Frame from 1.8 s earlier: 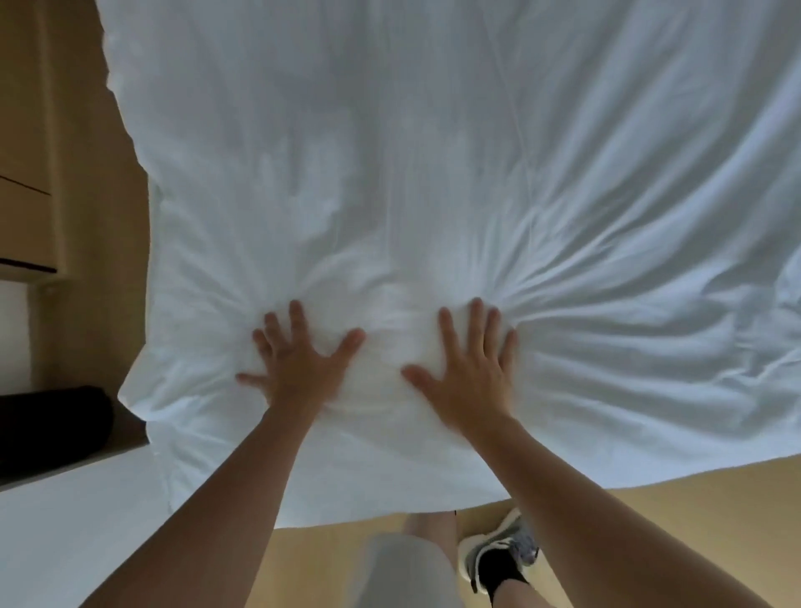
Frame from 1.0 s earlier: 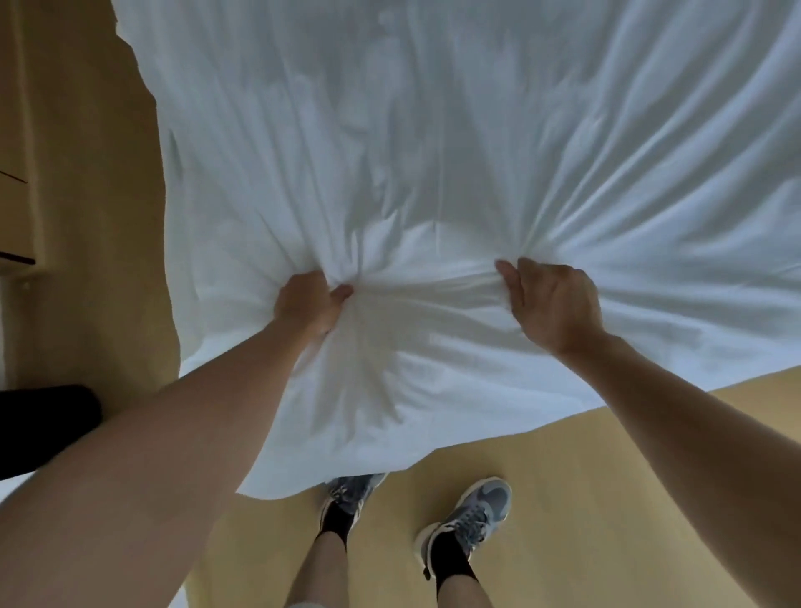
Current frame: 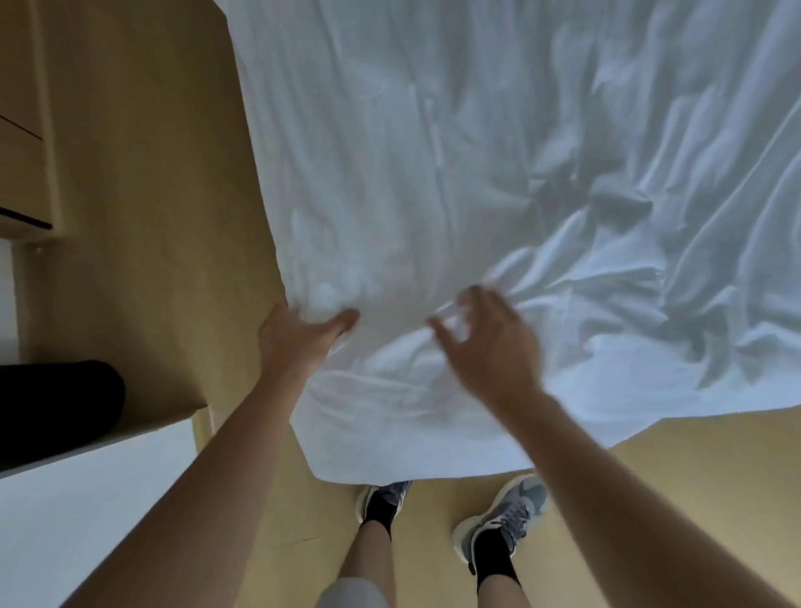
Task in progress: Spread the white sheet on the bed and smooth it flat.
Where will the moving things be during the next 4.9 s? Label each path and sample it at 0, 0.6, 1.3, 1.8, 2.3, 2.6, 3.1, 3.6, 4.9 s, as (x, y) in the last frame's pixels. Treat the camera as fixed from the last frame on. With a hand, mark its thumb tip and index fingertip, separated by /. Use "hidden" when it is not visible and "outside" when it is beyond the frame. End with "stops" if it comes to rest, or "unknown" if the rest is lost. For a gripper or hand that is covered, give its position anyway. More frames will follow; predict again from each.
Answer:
white sheet: (513, 219) (490, 203) outside outside outside outside outside outside outside
left hand: (362, 306)/(313, 314) (285, 346)/(253, 321) (777, 296)/(750, 211) outside outside outside outside outside outside
right hand: (436, 315)/(466, 301) (388, 325)/(403, 310) outside outside outside outside outside outside outside

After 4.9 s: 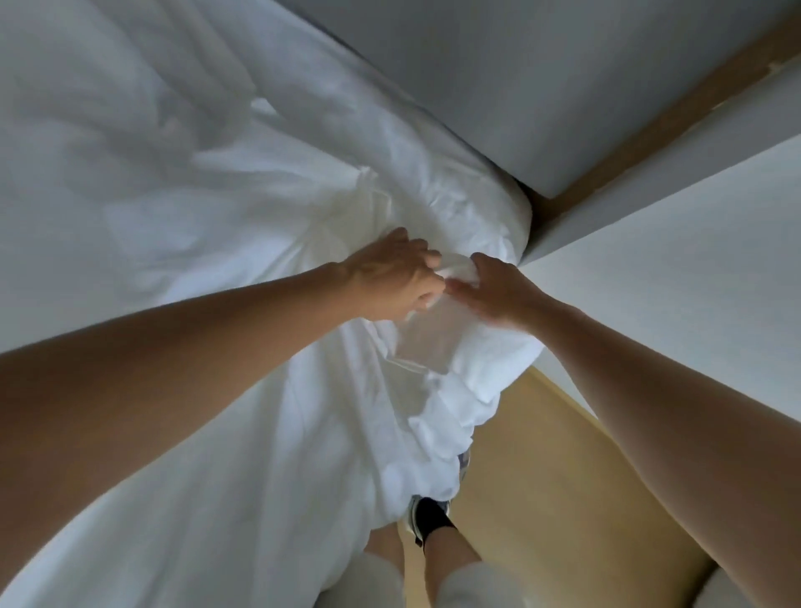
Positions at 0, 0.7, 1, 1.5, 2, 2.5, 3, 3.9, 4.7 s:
white sheet: (250, 251) (306, 372) (314, 370) (283, 362) (276, 383) (131, 442) (38, 591) outside outside
left hand: (419, 303)/(417, 300) (416, 200)/(408, 185) (437, 273)/(401, 272) (377, 205)/(352, 197) (421, 211)/(399, 201) (297, 539)/(257, 458) outside/(184, 604) outside outside
right hand: (439, 280)/(468, 285) (510, 319)/(517, 334) (524, 294)/(535, 323) (424, 408)/(416, 445) (358, 492)/(345, 496) (349, 525)/(342, 522) (285, 558)/(288, 548) outside outside

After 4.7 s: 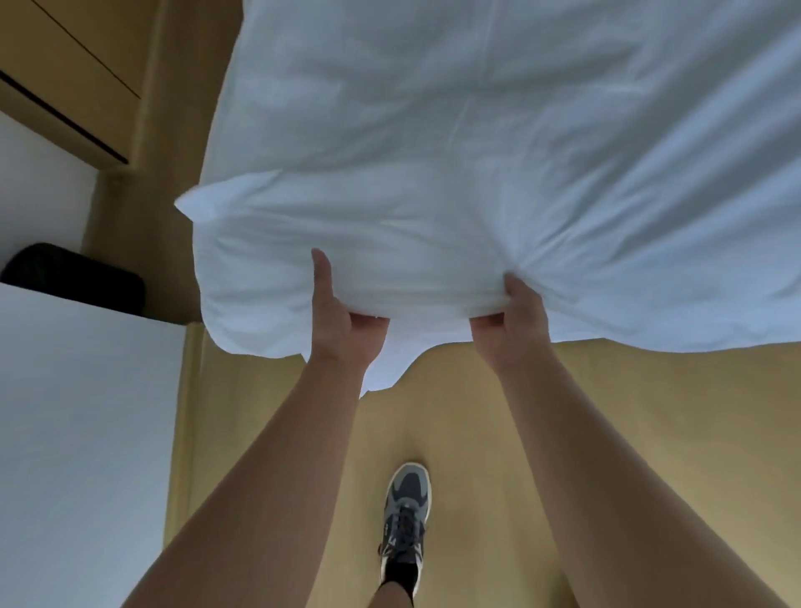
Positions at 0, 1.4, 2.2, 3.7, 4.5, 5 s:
white sheet: (488, 169) (432, 144) (547, 101) (396, 143) (323, 127) (322, 38)
left hand: (329, 245)/(360, 248) (325, 292)/(284, 297) (445, 220)/(470, 218) (334, 223)/(322, 178) (249, 214)/(259, 214) (258, 141)/(269, 142)
right hand: (493, 274)/(488, 266) (447, 227)/(494, 160) (557, 189)/(581, 194) (410, 256)/(439, 242) (176, 256)/(184, 295) (237, 130)/(226, 151)

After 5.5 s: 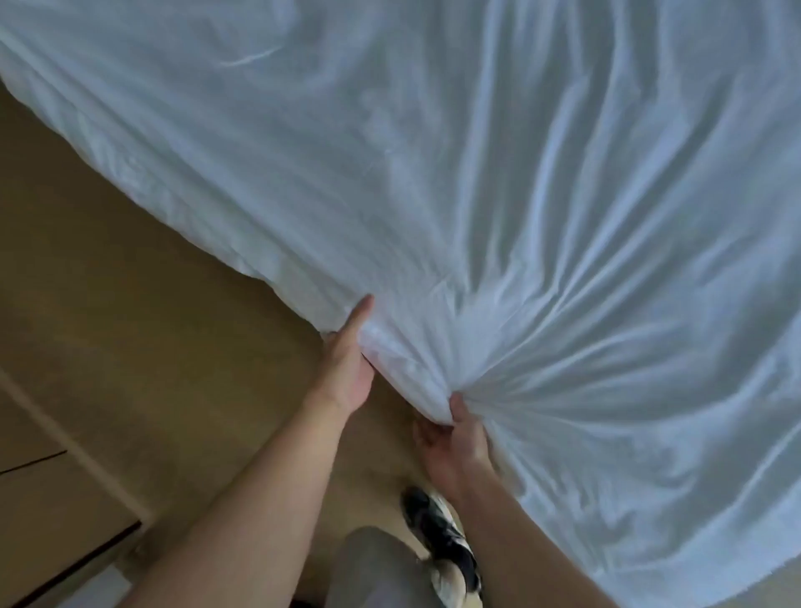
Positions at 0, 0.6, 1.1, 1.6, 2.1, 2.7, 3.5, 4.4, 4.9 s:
white sheet: (513, 226) (347, 145) (253, 57) outside outside outside outside outside outside
left hand: (389, 304)/(384, 304) (265, 237)/(280, 246) (117, 107)/(165, 136) outside/(43, 24) outside outside outside outside outside
right hand: (448, 394)/(432, 394) (322, 270)/(307, 267) (200, 184)/(218, 193) (47, 47)/(94, 86) (26, 39)/(50, 68) outside outside outside outside

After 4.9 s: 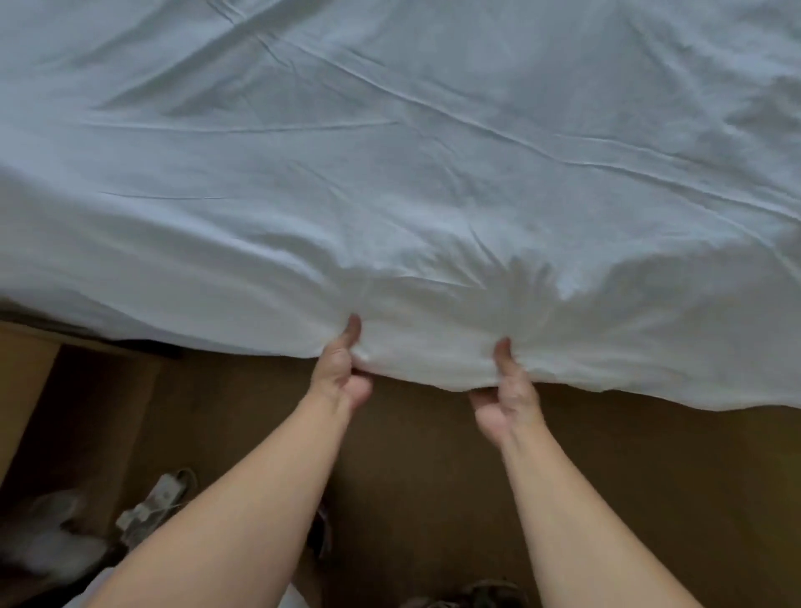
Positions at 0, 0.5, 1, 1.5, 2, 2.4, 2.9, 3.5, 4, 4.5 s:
white sheet: (413, 188) (204, 193) (96, 146) (87, 142) (40, 122) (46, 142) outside (3, 108) (16, 94) outside
left hand: (366, 313)/(376, 315) (210, 299)/(232, 301) (9, 225)/(51, 231) outside outside outside outside outside outside outside
right hand: (493, 335)/(486, 337) (255, 297)/(254, 299) (103, 251)/(121, 259) (86, 282)/(85, 287) (79, 289)/(83, 293) outside outside outside outside outside

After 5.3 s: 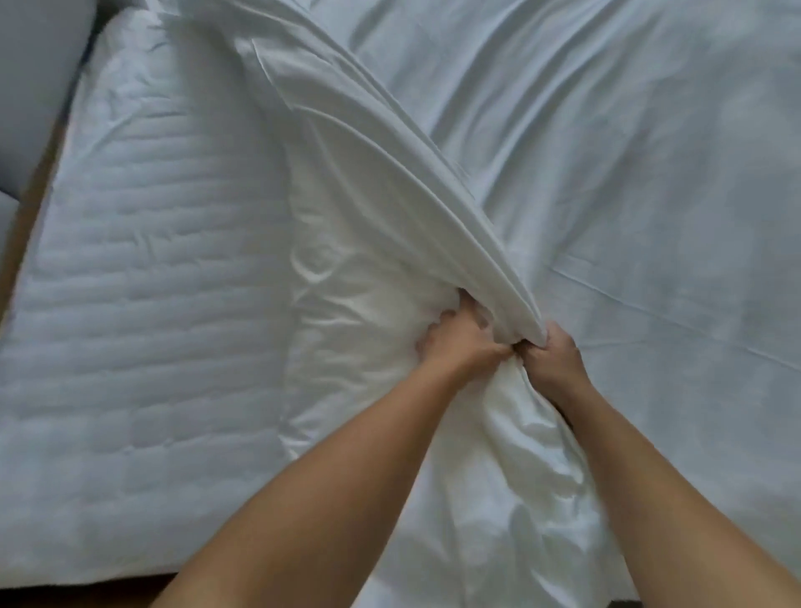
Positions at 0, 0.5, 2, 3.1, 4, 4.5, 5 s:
white sheet: (563, 263) (570, 333) (466, 200) (466, 72) (429, 85) (415, 89) (415, 96)
left hand: (523, 343)/(470, 281) (438, 426)/(429, 421) (384, 296)/(366, 297) (413, 50)/(395, 45) (353, 51)/(313, 40) (348, 64)/(336, 74) (345, 78)/(335, 84)
right hand: (517, 340)/(520, 341) (512, 437)/(538, 416) (402, 249)/(452, 215) (420, 56)/(435, 71) (422, 51)/(426, 63) (434, 71)/(437, 82) (410, 57)/(426, 68)

